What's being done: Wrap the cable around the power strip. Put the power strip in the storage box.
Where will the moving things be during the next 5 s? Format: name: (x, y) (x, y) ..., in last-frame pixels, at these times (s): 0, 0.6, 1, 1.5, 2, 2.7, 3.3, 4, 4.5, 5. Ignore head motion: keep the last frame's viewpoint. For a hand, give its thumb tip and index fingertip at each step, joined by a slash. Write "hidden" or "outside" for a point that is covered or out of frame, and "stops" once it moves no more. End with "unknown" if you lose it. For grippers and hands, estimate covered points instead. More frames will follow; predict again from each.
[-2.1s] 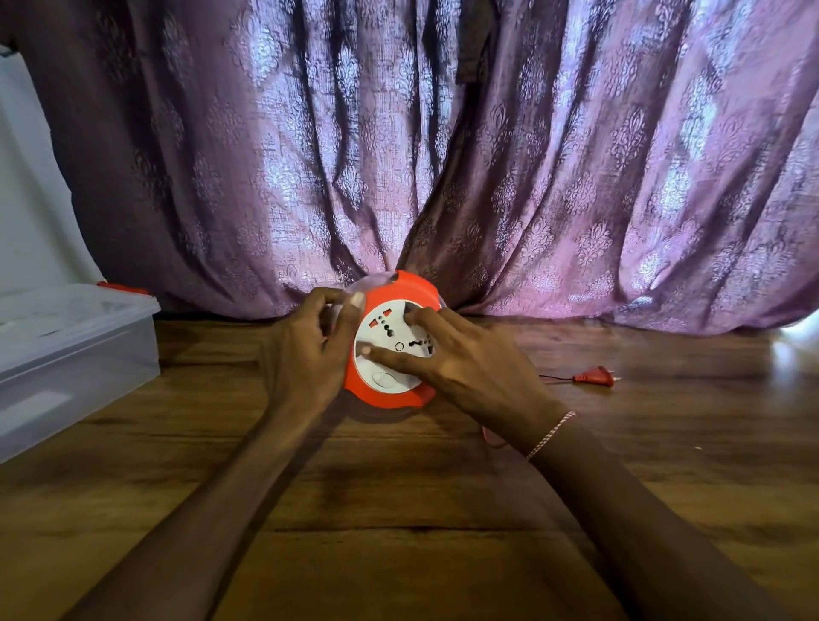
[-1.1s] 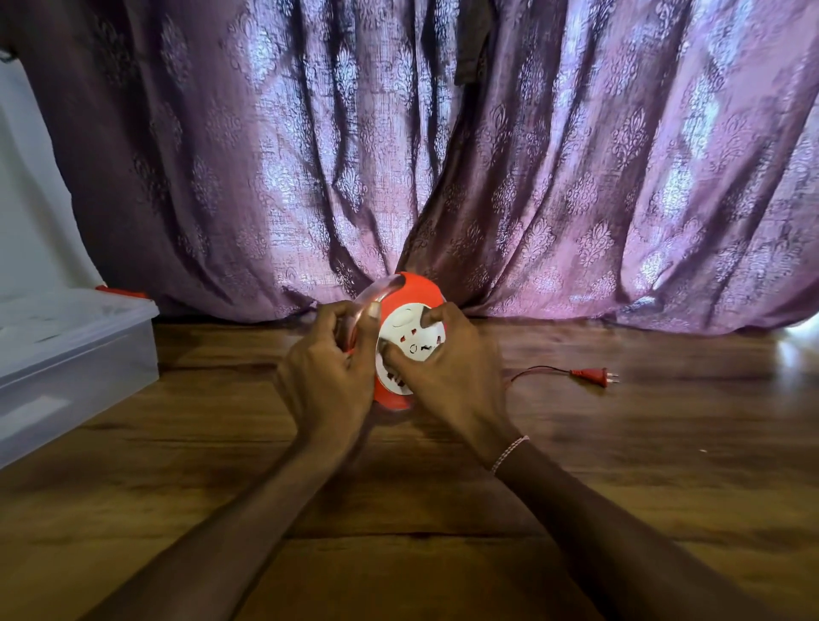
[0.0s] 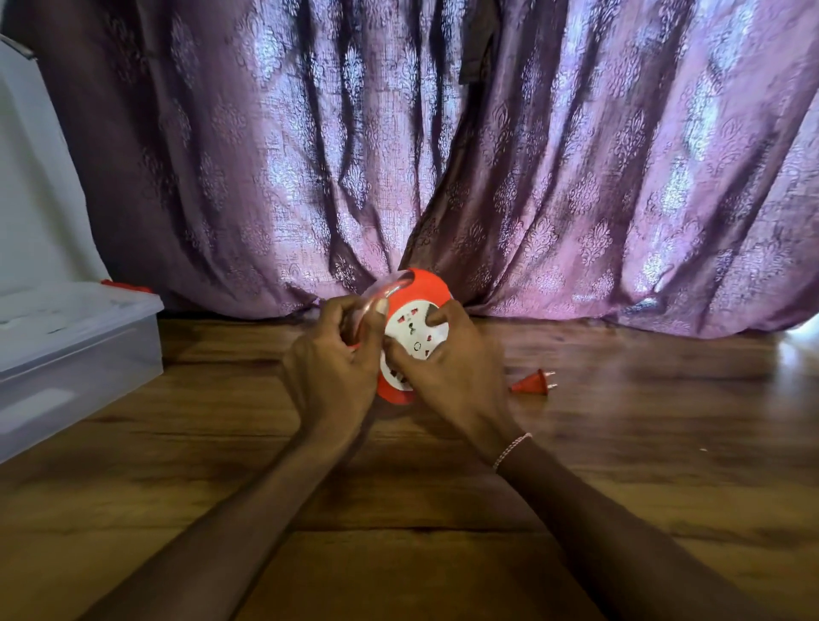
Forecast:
round orange and white power strip reel: (409, 338) (401, 351) (409, 341) (402, 342) (402, 352) (399, 353) (388, 342) (380, 356) (359, 368) (253, 394)
left hand: (378, 302)/(363, 309) (366, 300)/(352, 315) (368, 295)/(358, 313) (351, 293)/(345, 322) (363, 300)/(349, 320) (356, 298)/(353, 327) (335, 313)/(355, 332) unknown
right hand: (386, 342)/(426, 317) (409, 380)/(377, 345) (388, 355)/(411, 305) (454, 319)/(454, 296) (413, 376)/(380, 346) (416, 364)/(400, 326) (442, 346)/(431, 366) (424, 368)/(418, 366) (405, 380)/(397, 381) (318, 407)/(307, 402)

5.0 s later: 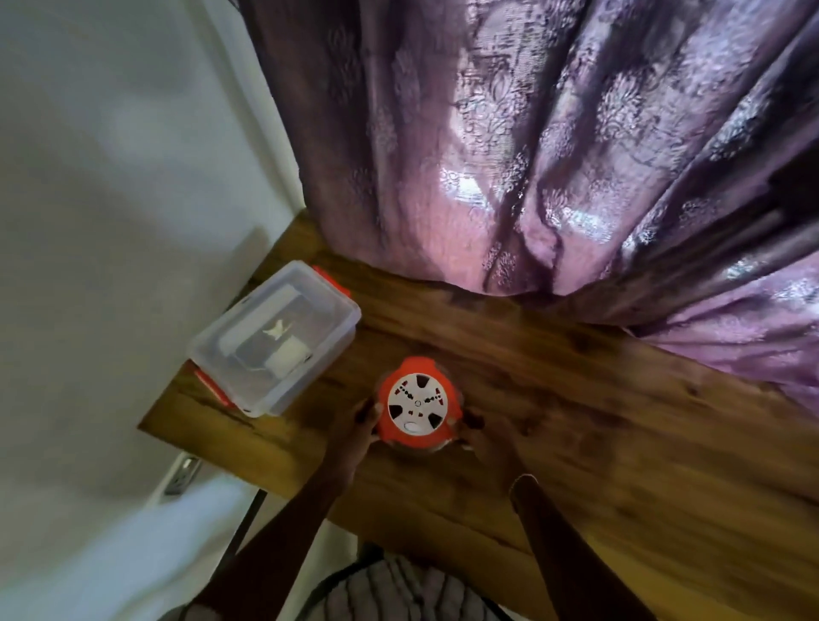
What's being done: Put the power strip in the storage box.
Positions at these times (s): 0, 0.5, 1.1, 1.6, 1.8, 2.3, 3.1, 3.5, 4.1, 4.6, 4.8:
round orange and white power strip reel: (417, 405) (407, 400) (393, 405) stops
clear plastic storage box with red latches: (282, 346) (282, 346) (282, 346) (283, 346) (282, 345) (286, 345) (277, 350) (271, 356) (265, 361) (256, 366) (254, 369)
clear plastic box lid: (275, 334) (275, 334) (275, 334) (267, 336) (266, 336) (273, 337) (264, 342) (261, 348) (254, 348) (249, 353) (246, 355)
left hand: (382, 404)/(381, 395) (374, 396)/(367, 399) (176, 409)/(207, 412) (209, 386)/(211, 379) (202, 374)/(212, 383) (200, 393)/(203, 385) (201, 367)/(206, 380) (196, 366)/(207, 383) (182, 361)/(193, 380) (185, 376)/(186, 396) (183, 384)/(179, 402)
right hand: (458, 427)/(451, 417) (440, 422)/(442, 416) (348, 296)/(345, 293) (338, 284)/(344, 299) (340, 281)/(347, 297) (360, 289)/(360, 307) (334, 303)/(348, 314) (333, 313)/(345, 325) (321, 310)/(334, 315) (323, 317)/(343, 332) (323, 316)/(340, 330)

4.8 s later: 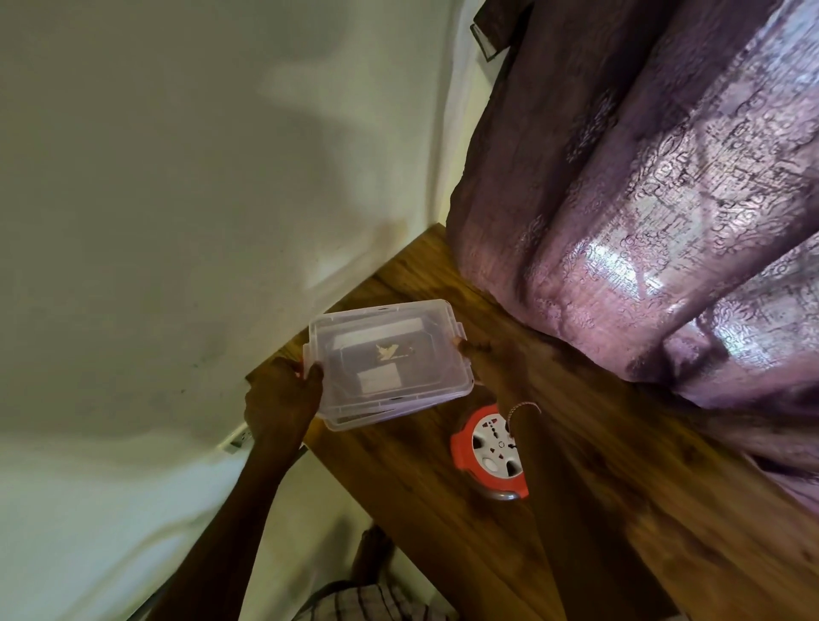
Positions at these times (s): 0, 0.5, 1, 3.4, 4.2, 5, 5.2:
round orange and white power strip reel: (491, 451) (491, 451) (491, 451) (481, 371) (391, 370) stops
clear plastic box lid: (388, 356) (386, 307) (366, 288) (354, 293) stops
left hand: (317, 359)/(304, 374) (306, 313)/(308, 321) (305, 311)/(314, 326) (449, 392)/(430, 372) (347, 366)/(341, 355) (330, 344)/(324, 340) (305, 341)/(307, 339)
right hand: (454, 338)/(461, 357) (462, 280)/(455, 283) (434, 267)/(430, 278) (508, 373)/(506, 349) (416, 369)/(418, 337) (406, 344)/(411, 339) (426, 288)/(423, 293)

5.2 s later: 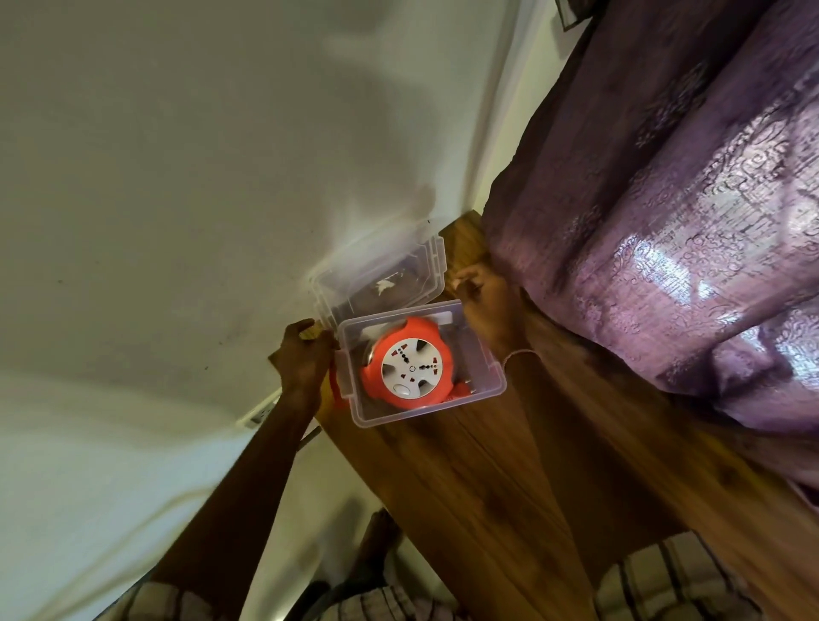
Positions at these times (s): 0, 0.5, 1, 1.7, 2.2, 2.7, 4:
clear plastic box lid: (383, 279) (393, 287) (423, 318) (419, 358) (419, 358) (417, 358) (411, 356)
left hand: (330, 326)/(332, 324) (318, 304)/(328, 302) (318, 324)/(337, 310) (351, 368)/(342, 366) (349, 367)/(337, 350) (344, 369)/(341, 362) (346, 369)/(347, 381)
right hand: (459, 280)/(456, 284) (480, 286)/(476, 295) (509, 305)/(499, 295) (501, 341)/(491, 333) (500, 345)/(491, 336) (495, 358)/(489, 353) (489, 341)/(494, 343)

